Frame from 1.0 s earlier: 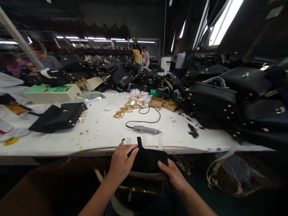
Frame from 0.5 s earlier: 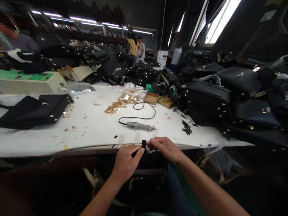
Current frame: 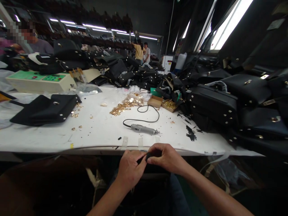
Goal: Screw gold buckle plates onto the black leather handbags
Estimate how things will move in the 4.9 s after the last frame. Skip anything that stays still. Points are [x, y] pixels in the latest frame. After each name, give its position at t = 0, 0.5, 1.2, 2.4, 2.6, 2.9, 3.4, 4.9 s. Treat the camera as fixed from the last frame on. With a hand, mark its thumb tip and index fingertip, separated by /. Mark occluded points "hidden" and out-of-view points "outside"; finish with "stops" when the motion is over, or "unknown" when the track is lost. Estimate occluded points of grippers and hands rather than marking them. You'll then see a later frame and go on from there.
black leather handbag: [148, 181] [149, 173] [140, 159] [137, 159] [139, 161] stops
left hand: [147, 156]/[149, 158] [144, 156]/[145, 157] [138, 145]/[132, 152] [138, 138]/[140, 135] [139, 137]/[142, 134] [139, 137]/[141, 133] [139, 137]/[141, 135] [139, 137]/[141, 138]
right hand: [148, 160]/[148, 157] [174, 151]/[174, 153] [135, 116]/[134, 116] [143, 132]/[143, 134] [142, 133]/[143, 135] [142, 132]/[144, 135] [140, 131]/[140, 136] [142, 136]/[137, 137]

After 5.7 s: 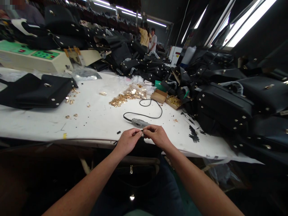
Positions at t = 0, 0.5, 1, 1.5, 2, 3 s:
black leather handbag: [139, 161] [137, 169] [140, 175] [140, 173] stops
gold buckle frame plate: [143, 134] [144, 140] [143, 141] [142, 138] stops
left hand: [142, 133]/[144, 135] [145, 152]/[142, 153] [140, 146]/[139, 147] [141, 143]/[142, 143] stops
right hand: [144, 131]/[142, 132] [146, 138]/[145, 139] [144, 137]/[144, 138] [144, 135]/[142, 136] [144, 138]/[142, 136] [143, 139]/[143, 135]

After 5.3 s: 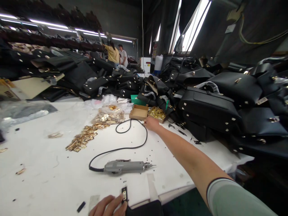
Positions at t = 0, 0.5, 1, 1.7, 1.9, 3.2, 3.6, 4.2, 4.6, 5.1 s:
gold buckle backing plate: hidden [145, 145] [128, 194] [126, 200] [125, 199] [127, 200] [126, 197] stops
right hand: [145, 125]/[145, 125] [146, 150]/[143, 145] [127, 195]/[127, 195] [126, 194]/[126, 191] [125, 195]/[125, 192] [126, 194]/[126, 194] [125, 195]/[126, 195] [129, 191]/[127, 193] [129, 191]/[127, 191] [127, 172]/[128, 162]

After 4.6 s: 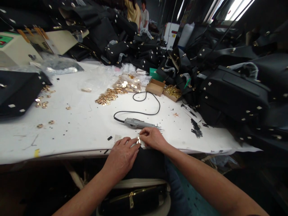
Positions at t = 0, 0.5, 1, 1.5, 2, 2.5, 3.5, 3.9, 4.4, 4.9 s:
black leather handbag: [139, 183] [149, 165] [149, 164] [150, 160] [151, 163] [138, 188] stops
grey corded electric screwdriver: [140, 125] [138, 122] [195, 102] [194, 99] [194, 101] [165, 118] [158, 123] [158, 123] [157, 123] [159, 118]
left hand: [136, 151]/[141, 146] [140, 151]/[142, 144] [142, 152]/[143, 145] [141, 153]/[141, 143] [141, 152]/[142, 143] stops
right hand: [141, 138]/[139, 138] [141, 127]/[142, 121] [189, 97]/[189, 101] [189, 93]/[188, 98] [191, 94]/[189, 98] [160, 113]/[158, 117] [149, 120]/[148, 124] [149, 120]/[148, 124] [148, 121]/[148, 125] [148, 116]/[148, 119]

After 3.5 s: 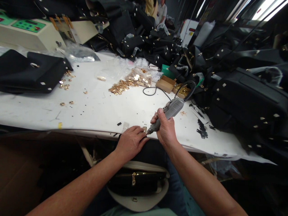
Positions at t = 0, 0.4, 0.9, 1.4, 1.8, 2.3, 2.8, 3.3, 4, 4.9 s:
grey corded electric screwdriver: [166, 114] [167, 114] [166, 114] [169, 110] [160, 108] [156, 110] [156, 109] [158, 106] [164, 112] [163, 113]
right hand: [160, 109]/[158, 114] [160, 109]/[158, 114] [158, 110]/[157, 114] [159, 105]/[158, 110] [149, 106]/[150, 111] [144, 110]/[146, 117] [146, 110]/[146, 113] [148, 104]/[148, 107] [154, 109]/[153, 113] [154, 110]/[152, 114]

